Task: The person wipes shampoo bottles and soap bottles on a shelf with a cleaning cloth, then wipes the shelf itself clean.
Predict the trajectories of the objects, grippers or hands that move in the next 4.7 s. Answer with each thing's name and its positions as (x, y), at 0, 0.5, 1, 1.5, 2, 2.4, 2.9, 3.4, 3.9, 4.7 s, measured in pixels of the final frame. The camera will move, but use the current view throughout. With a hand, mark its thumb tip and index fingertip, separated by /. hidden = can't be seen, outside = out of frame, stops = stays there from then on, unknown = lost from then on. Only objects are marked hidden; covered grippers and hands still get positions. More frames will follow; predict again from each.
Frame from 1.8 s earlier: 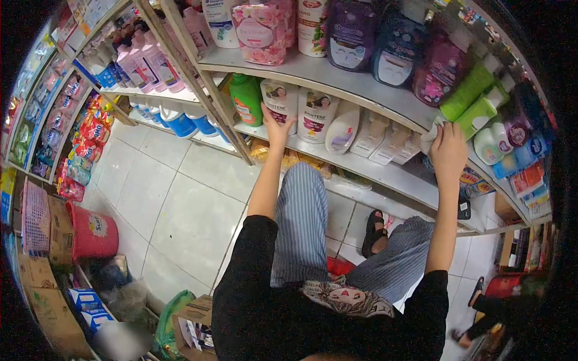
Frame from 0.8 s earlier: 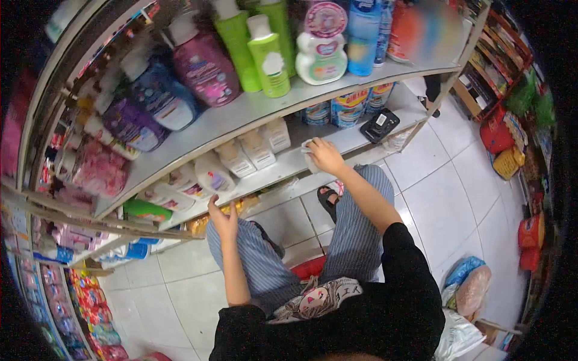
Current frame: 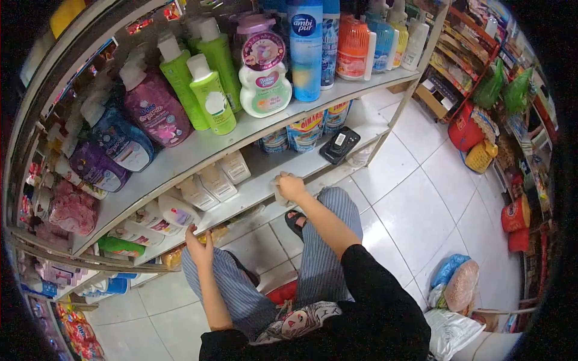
grey-white cleaning cloth: (279, 190) (286, 184) (346, 123) (367, 103) (378, 110) (373, 118) (318, 202) (268, 248) (259, 243) (259, 243)
orange air freshener bottle with white tube: (355, 49) (355, 49) (355, 49) (355, 49) (359, 54) (357, 53) (325, 169) (233, 231) (227, 229) (226, 234)
left hand: (207, 232)/(193, 225) (209, 231)/(196, 225) (206, 235)/(196, 229) (203, 237)/(196, 234) (202, 238)/(195, 235) (204, 235)/(199, 233) (201, 238)/(196, 236) (225, 244)/(226, 223) (223, 236)/(218, 215) (223, 239)/(217, 222)
right hand: (281, 188)/(277, 182) (287, 181)/(290, 172) (346, 104)/(362, 89) (356, 65)/(364, 71) (366, 75)/(373, 83) (348, 79)/(356, 70) (319, 184)/(319, 172) (253, 243)/(247, 215) (248, 235)/(241, 208) (250, 234)/(239, 212)

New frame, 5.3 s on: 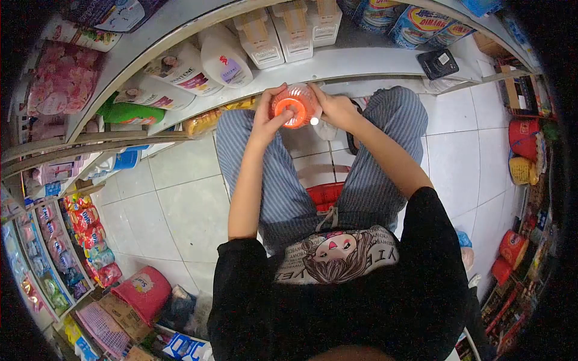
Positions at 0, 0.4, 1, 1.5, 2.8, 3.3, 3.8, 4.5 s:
left hand: (292, 112)/(284, 88) (282, 112)/(284, 87) (276, 109)/(281, 92) (278, 109)/(282, 90) (282, 109)/(278, 88) (283, 108)/(281, 92) (272, 103)/(275, 86) (277, 107)/(280, 86)

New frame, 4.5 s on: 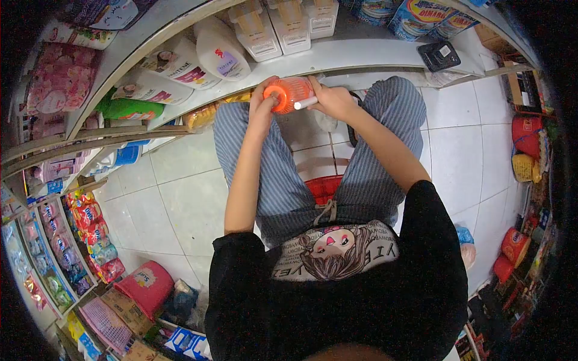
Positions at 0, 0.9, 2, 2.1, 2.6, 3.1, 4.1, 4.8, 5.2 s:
grey-white cleaning cloth: (326, 120) (326, 121) (336, 158) (340, 162) (265, 109) (327, 144) (360, 193) (372, 219) (374, 204)
orange air freshener bottle with white tube: (289, 95) (290, 96) (289, 121) (291, 122) (284, 137) (283, 145) (321, 204) (309, 205) (345, 208)
left hand: (274, 99)/(277, 78) (276, 97)/(275, 78) (294, 135)/(264, 95) (289, 130)/(256, 90) (259, 116)/(262, 93) (247, 148)/(262, 103) (285, 214)/(310, 122) (261, 232)/(280, 151) (333, 202)/(329, 145)
right hand: (310, 108)/(313, 81) (310, 109)/(315, 85) (320, 155)/(320, 120) (322, 155)/(321, 122) (254, 103)/(253, 79) (322, 136)/(317, 123) (344, 166)/(327, 141) (361, 211)/(380, 195) (356, 191)/(406, 159)

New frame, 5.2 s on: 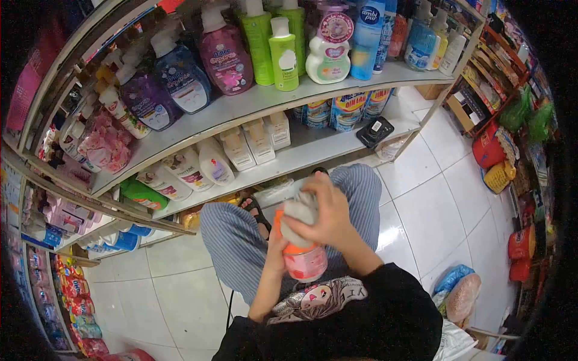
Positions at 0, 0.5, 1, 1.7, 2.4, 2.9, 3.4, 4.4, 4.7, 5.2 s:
grey-white cleaning cloth: (299, 217) (294, 260) (294, 242) (295, 249) (298, 256) (320, 229) (326, 227) hidden hidden (324, 220)
orange air freshener bottle with white tube: (301, 246) (266, 230) (266, 242) (263, 235) (257, 235) (273, 242) (280, 241) (315, 231) (324, 211) (339, 179)
left hand: (287, 236)/(284, 211) (236, 226)/(256, 201) (230, 231)/(249, 209) (232, 227)/(250, 211) (220, 234)/(239, 208) (238, 253)/(250, 221) (257, 259)/(267, 225) (316, 254)/(294, 214) (242, 235)/(231, 221) (251, 225)/(227, 213)
right hand: (289, 213)/(305, 187) (283, 262)/(293, 244) (283, 241)/(290, 223) (287, 247)/(294, 229) (296, 242)/(300, 227) (305, 240)/(300, 221) (318, 233)/(323, 212) (309, 262)/(311, 220) (318, 236)/(331, 193) (343, 190)/(342, 176)

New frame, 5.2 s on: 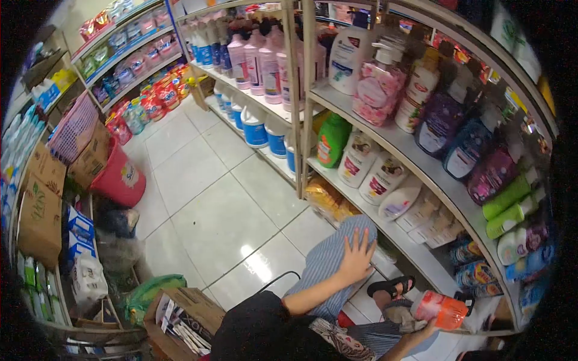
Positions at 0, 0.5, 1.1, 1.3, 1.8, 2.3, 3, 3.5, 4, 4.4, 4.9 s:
grey-white cleaning cloth: (404, 319) (493, 322) hidden hidden hidden hidden hidden (465, 243) (479, 221) (427, 166) (445, 184)
left hand: (373, 267)/(375, 241) (375, 266)/(375, 245) (375, 266)/(375, 247) (377, 267)/(376, 249) (376, 269)/(375, 253) (375, 268)/(373, 254) (382, 278)/(383, 265) (379, 276)/(378, 262) (373, 267)/(370, 254) (377, 274)/(377, 260) (381, 226)/(380, 217)

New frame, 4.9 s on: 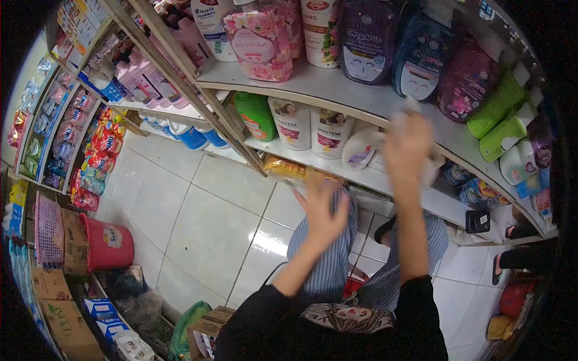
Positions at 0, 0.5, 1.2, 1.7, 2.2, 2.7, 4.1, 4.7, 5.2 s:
grey-white cleaning cloth: (406, 117) (346, 98) (404, 124) (428, 136) (378, 125) (406, 130) (337, 98) (414, 129) (407, 129)
left hand: (343, 197)/(338, 185) (316, 102)/(304, 88) (308, 88)/(305, 88) (311, 91)/(305, 88) (311, 89)/(306, 88) (311, 92)/(306, 88) stops
right hand: (387, 131)/(398, 118) (341, 116)/(347, 106) (385, 128)/(392, 118) (415, 148)/(421, 131) (328, 103)/(339, 86) (396, 137)/(412, 110) (347, 86)/(354, 78) (429, 114)/(431, 107) (423, 106)/(430, 98)

